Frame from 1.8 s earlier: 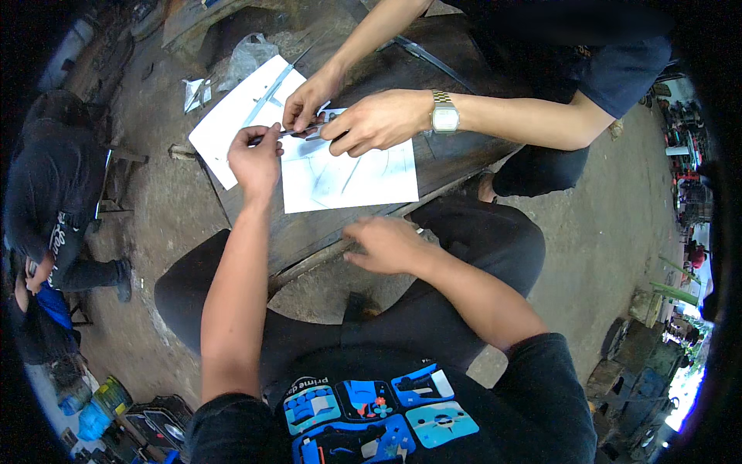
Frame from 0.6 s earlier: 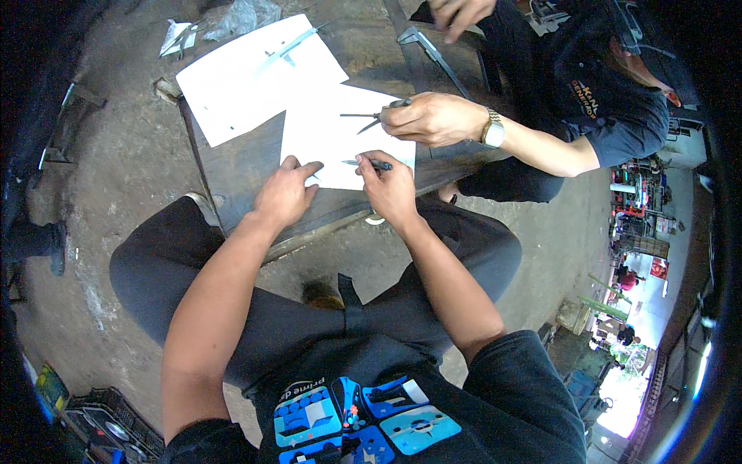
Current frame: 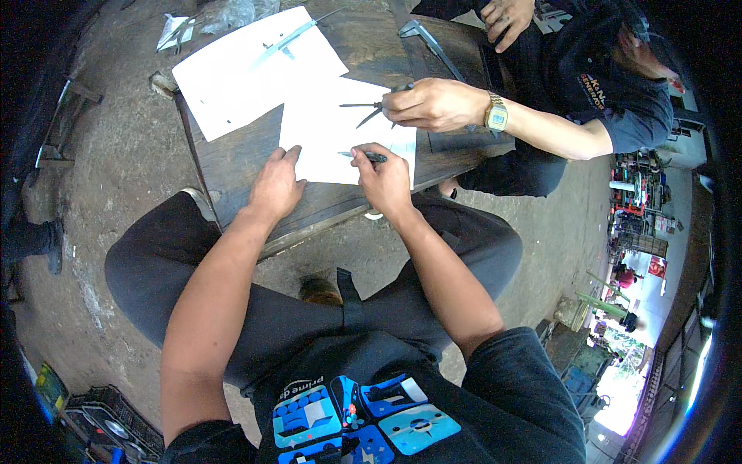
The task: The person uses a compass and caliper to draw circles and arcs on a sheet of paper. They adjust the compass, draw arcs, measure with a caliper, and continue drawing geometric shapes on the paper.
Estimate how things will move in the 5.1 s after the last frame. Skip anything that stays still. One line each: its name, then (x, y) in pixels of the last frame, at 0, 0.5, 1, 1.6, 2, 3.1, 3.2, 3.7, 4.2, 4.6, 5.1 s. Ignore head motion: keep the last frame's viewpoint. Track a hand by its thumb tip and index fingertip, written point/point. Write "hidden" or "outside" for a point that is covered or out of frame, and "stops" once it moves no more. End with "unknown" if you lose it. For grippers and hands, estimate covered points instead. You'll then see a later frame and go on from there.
black pen: (369, 157) (365, 155) (367, 156) (380, 158) (388, 158) (403, 150) (406, 148) (412, 142) (416, 137) hidden hidden
right hand: (353, 151)/(354, 153) (350, 151)/(352, 154) (352, 152)/(353, 156) (366, 154)/(367, 158) (373, 153)/(373, 159) (392, 144)/(392, 155) (392, 143)/(393, 154) (399, 136)/(398, 152) (402, 131)/(401, 151) (400, 129)/(404, 134) (401, 128)/(406, 127)

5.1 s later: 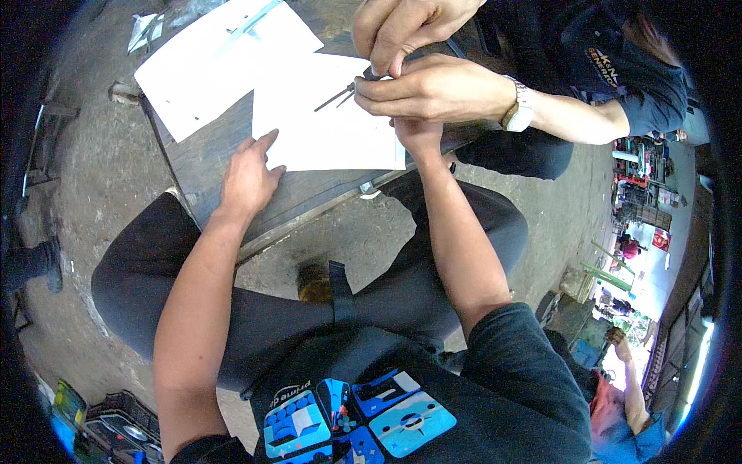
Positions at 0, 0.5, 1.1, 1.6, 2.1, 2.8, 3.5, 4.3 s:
right hand: (390, 103)/(396, 101) (386, 105)/(392, 86) (379, 101)/(382, 80) (388, 103)/(398, 85) (393, 92)/(399, 77) (384, 90)/(389, 75) (377, 85)/(384, 61) (384, 70)/(359, 60)

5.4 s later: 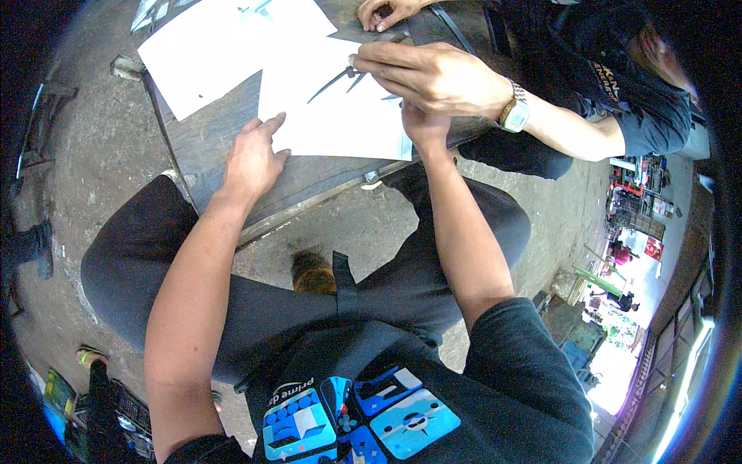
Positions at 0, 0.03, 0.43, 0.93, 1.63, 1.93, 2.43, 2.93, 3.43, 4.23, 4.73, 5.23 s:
right hand: (398, 94)/(409, 76) (398, 93)/(409, 76) (403, 81)/(406, 67) (392, 94)/(397, 88) (387, 77)/(388, 78) (382, 67)/(375, 72) (376, 68)/(387, 53) (387, 69)/(391, 61) (377, 57)/(372, 58) (352, 50)/(360, 51) (346, 51)/(351, 55) (343, 57)/(346, 58)

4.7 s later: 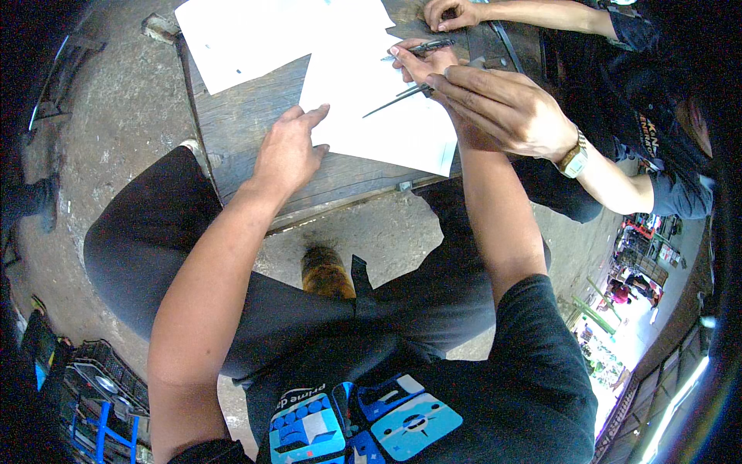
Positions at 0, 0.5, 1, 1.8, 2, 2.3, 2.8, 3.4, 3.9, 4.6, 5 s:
black pen: (424, 48) (422, 48) (501, 152) (497, 145) (485, 108) (456, 46) (503, 50) (394, 52) stops
metal compass: (424, 88) (424, 88) (424, 88) (424, 88) (424, 88) (424, 88) (424, 88) (444, 109) (435, 112) (440, 107) (441, 103)
left hand: (320, 147)/(322, 108) (321, 148)/(323, 105) (317, 146)/(319, 107) (319, 142)/(321, 107) (320, 142)/(324, 106) (319, 144)/(324, 112) (487, 93)/(503, 65) (498, 85)/(503, 74) (501, 78)/(501, 70) (502, 80)/(510, 75) (502, 76)/(515, 74)
right hand: (403, 51)/(405, 55) (397, 56)/(398, 57) (506, 125)/(487, 122) (503, 105)/(502, 103) (501, 92)/(486, 81) (466, 58)/(454, 54) (467, 33)/(469, 28) (440, 102)/(434, 86) (403, 95)/(416, 77) (415, 85)/(421, 87) (420, 84)/(422, 89)

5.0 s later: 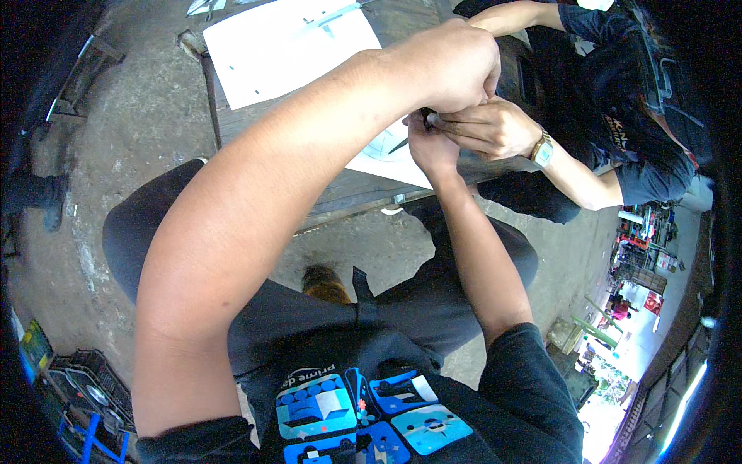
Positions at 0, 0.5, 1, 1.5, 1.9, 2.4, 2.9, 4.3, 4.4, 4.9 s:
metal compass: (427, 119) (428, 118) (430, 116) (430, 109) (432, 105) (430, 104) (428, 103) (430, 102) stops
left hand: (473, 91)/(484, 89) (473, 93)/(482, 89) (475, 95)/(476, 90) (412, 39)/(410, 27) (309, 125)/(325, 68) (304, 133)/(325, 68) stops
right hand: (410, 108)/(412, 113) (410, 106)/(411, 112) (408, 104)/(412, 109) (405, 105)/(408, 108) (401, 105)/(405, 112) (400, 103)/(405, 107) (401, 104)/(405, 108) (397, 107)/(401, 109) stops

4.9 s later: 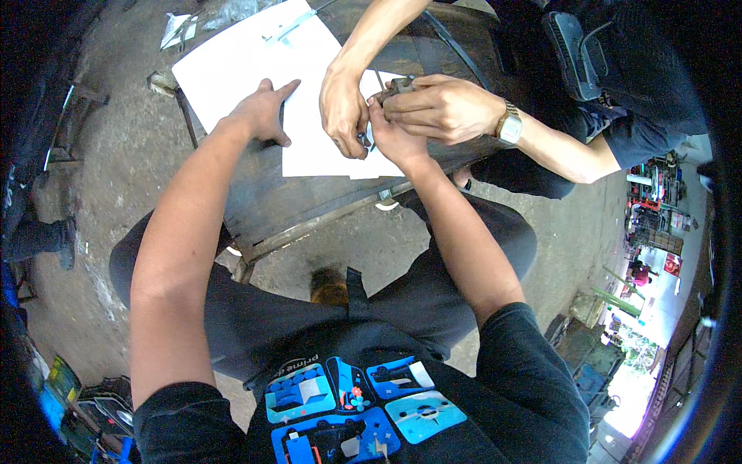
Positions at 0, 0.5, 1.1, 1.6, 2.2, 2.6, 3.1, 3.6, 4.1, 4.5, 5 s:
left hand: (281, 146)/(295, 81) (280, 147)/(294, 82) (280, 148)/(295, 82) (312, 118)/(300, 79) (284, 124)/(288, 88) (284, 123)/(284, 96) (285, 144)/(287, 102) (286, 144)/(299, 94) stops

